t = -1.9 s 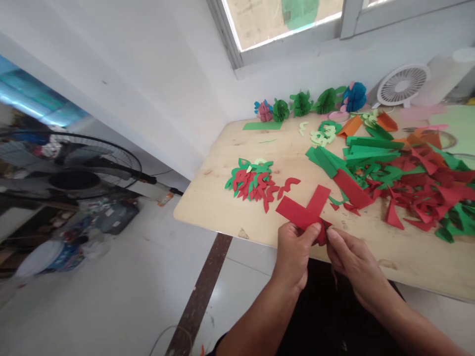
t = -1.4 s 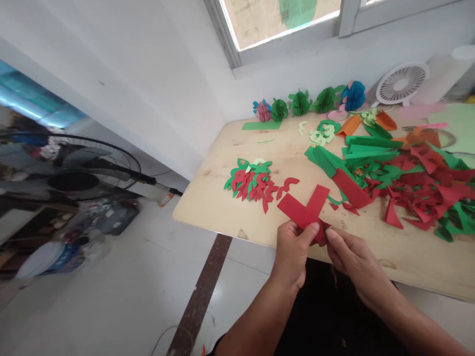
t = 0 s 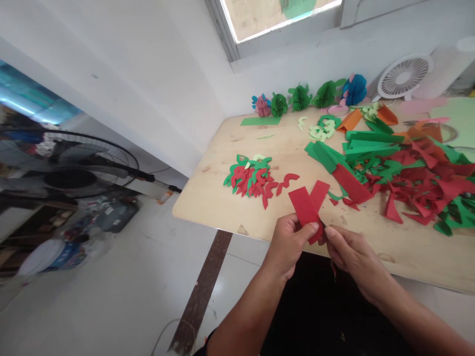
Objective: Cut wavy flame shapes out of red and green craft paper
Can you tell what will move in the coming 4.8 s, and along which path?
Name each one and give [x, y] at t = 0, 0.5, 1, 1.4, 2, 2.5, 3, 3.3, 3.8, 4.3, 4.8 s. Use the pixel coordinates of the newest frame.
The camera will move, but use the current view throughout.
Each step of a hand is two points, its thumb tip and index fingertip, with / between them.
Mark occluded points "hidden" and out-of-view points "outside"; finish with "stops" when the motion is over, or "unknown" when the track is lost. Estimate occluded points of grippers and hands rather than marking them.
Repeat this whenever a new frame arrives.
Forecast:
red paper strip cut into a wavy flame shape: [306, 213] [307, 216] [311, 215] [311, 215] [313, 215] [315, 219] [318, 225] [320, 226] [321, 226] [322, 225] [324, 226]
left hand: [321, 223]/[323, 230] [320, 225]/[322, 231] [319, 225]/[321, 231] [318, 224]/[320, 231] [314, 220]/[314, 227] [318, 223]/[315, 233] [329, 230]/[328, 231] [325, 230]/[325, 233] [320, 226]/[318, 229] [325, 224]/[324, 226] [327, 224]/[325, 222]
right hand: [324, 226]/[326, 249] [322, 228]/[327, 254] [322, 230]/[324, 253] [321, 229]/[322, 252] [323, 230]/[332, 251] [329, 228]/[343, 254] [330, 229]/[327, 253] [329, 230]/[323, 253] [329, 229]/[321, 248] [327, 229]/[330, 252] [328, 229]/[329, 252]

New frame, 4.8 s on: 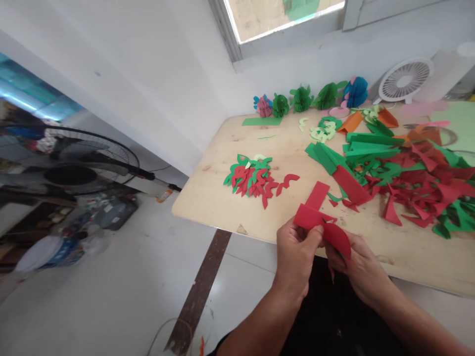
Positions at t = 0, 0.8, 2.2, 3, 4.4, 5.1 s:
red paper strip cut into a wavy flame shape: [324, 226] [324, 230] [321, 235] [321, 241] stops
left hand: [326, 224]/[324, 222] [326, 224]/[327, 233] [322, 223]/[326, 219] [324, 225]/[328, 223] [324, 227]/[324, 230] [323, 225]/[320, 230]
right hand: [327, 230]/[328, 252] [326, 232]/[318, 248] [327, 230]/[331, 253] [326, 232]/[335, 256] [324, 232]/[336, 255] [325, 231]/[329, 253]

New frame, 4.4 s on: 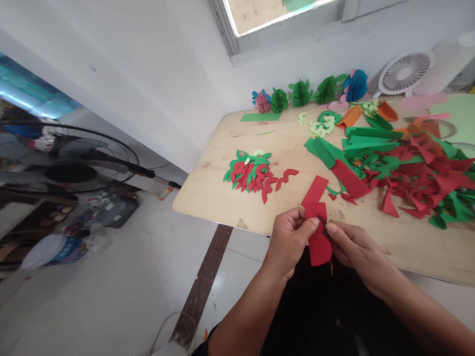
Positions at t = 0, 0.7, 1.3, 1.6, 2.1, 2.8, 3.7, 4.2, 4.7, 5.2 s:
red paper strip cut into a wavy flame shape: [319, 234] [318, 235] [317, 237] [320, 241] [320, 243] [320, 245] [317, 212] [327, 210] [322, 212] [304, 207]
small dark thread snips: [325, 226] [325, 224] [326, 223] hidden hidden hidden [341, 216] [352, 216] [349, 212] [354, 224]
narrow red paper offcut: hidden hidden hidden hidden hidden hidden [308, 238] [315, 231] [323, 224] [331, 217]
left hand: [322, 218]/[322, 222] [320, 216]/[318, 222] [320, 216]/[318, 224] [322, 217]/[320, 225] [322, 217]/[321, 224] [324, 218]/[322, 226] [304, 201]/[305, 202] [308, 219]/[313, 222] [311, 212]/[312, 209] [306, 212]/[303, 216]
right hand: [322, 223]/[333, 246] [323, 223]/[327, 244] [324, 223]/[334, 247] [324, 222]/[335, 245] [325, 222]/[337, 246] [325, 218]/[333, 242] [322, 222]/[325, 227] [331, 219]/[339, 224] [330, 220]/[337, 228] [348, 207]/[339, 221]

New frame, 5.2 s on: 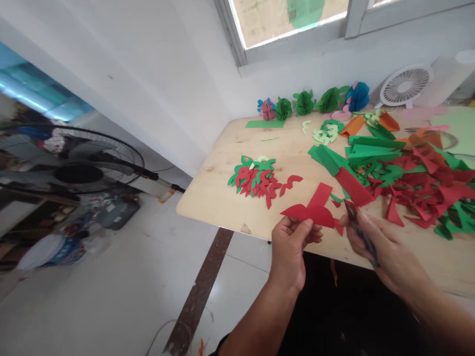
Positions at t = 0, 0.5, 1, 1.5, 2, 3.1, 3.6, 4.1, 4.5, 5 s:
red paper strip cut into a wavy flame shape: [310, 214] [309, 215] [308, 215] [308, 214] [309, 214] [311, 215] [313, 215] [320, 219] [331, 224] [326, 213]
small dark thread snips: [360, 231] [341, 250] [335, 244] [332, 238] [332, 235] [331, 228] [332, 228] [359, 225] [355, 217] [342, 245]
left hand: [312, 218]/[309, 222] [313, 221]/[311, 217] [315, 220]/[313, 220] [315, 220]/[312, 219] [315, 220]/[313, 219] [317, 220]/[316, 219] [317, 220]/[317, 220] [326, 225]/[322, 222] [327, 231]/[324, 235] [326, 221]/[323, 228]
right hand: [353, 214]/[344, 228] [334, 234]/[329, 253] [330, 228]/[326, 248] [330, 227]/[327, 248] [329, 227]/[325, 249] [330, 224]/[328, 247] [332, 226]/[330, 249] [338, 226]/[343, 236] [337, 227]/[343, 232] [339, 235]/[332, 254]

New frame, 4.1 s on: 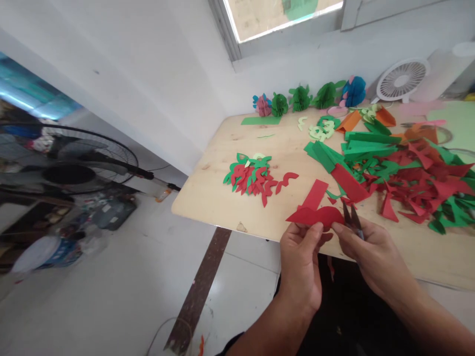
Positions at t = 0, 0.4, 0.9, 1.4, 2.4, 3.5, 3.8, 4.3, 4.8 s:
red paper strip cut into a wavy flame shape: [315, 217] [326, 221] [321, 210] [321, 211] [321, 211] [322, 224] [323, 225] [326, 227] [328, 228]
small dark thread snips: [354, 222] [351, 214] [337, 242] [335, 241] [330, 231] [330, 227] [331, 227] hidden hidden
left hand: [321, 222]/[317, 219] [322, 229]/[319, 232] [321, 219]/[318, 225] [320, 220]/[320, 230] [321, 220]/[319, 228] [319, 216]/[312, 225] [320, 216]/[313, 225] [321, 220]/[318, 233] [324, 220]/[322, 232]
right hand: [333, 224]/[338, 234] [332, 224]/[338, 230] [334, 232]/[327, 251] [331, 229]/[334, 256] [329, 228]/[326, 250] [328, 229]/[336, 254] [329, 229]/[335, 254] [329, 228]/[335, 251] [329, 227]/[334, 249]

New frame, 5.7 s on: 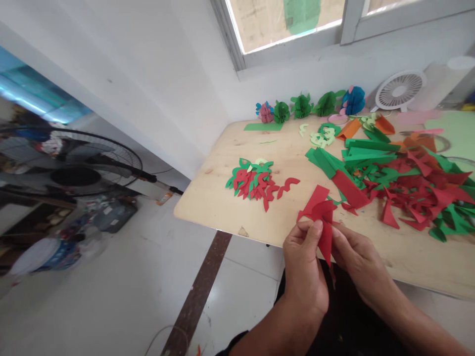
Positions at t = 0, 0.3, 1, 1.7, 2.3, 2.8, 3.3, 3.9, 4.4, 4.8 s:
red paper strip cut into a wavy flame shape: [326, 227] [320, 222] [303, 225] [320, 217] [322, 212] [329, 219] stops
small dark thread snips: hidden [338, 221] [370, 215] [346, 224] [339, 240] [336, 245] [337, 252] [337, 251] [335, 248] [332, 242]
left hand: [321, 221]/[319, 233] [315, 219]/[312, 229] [304, 211]/[300, 218] [324, 225]/[316, 224] [319, 225]/[313, 229] [322, 230]/[318, 235] stops
right hand: [326, 229]/[330, 250] [337, 224]/[335, 240] [346, 211]/[349, 218] [327, 225]/[328, 232] [341, 239]/[330, 248] [334, 238]/[331, 262] [330, 236]/[329, 261] stops

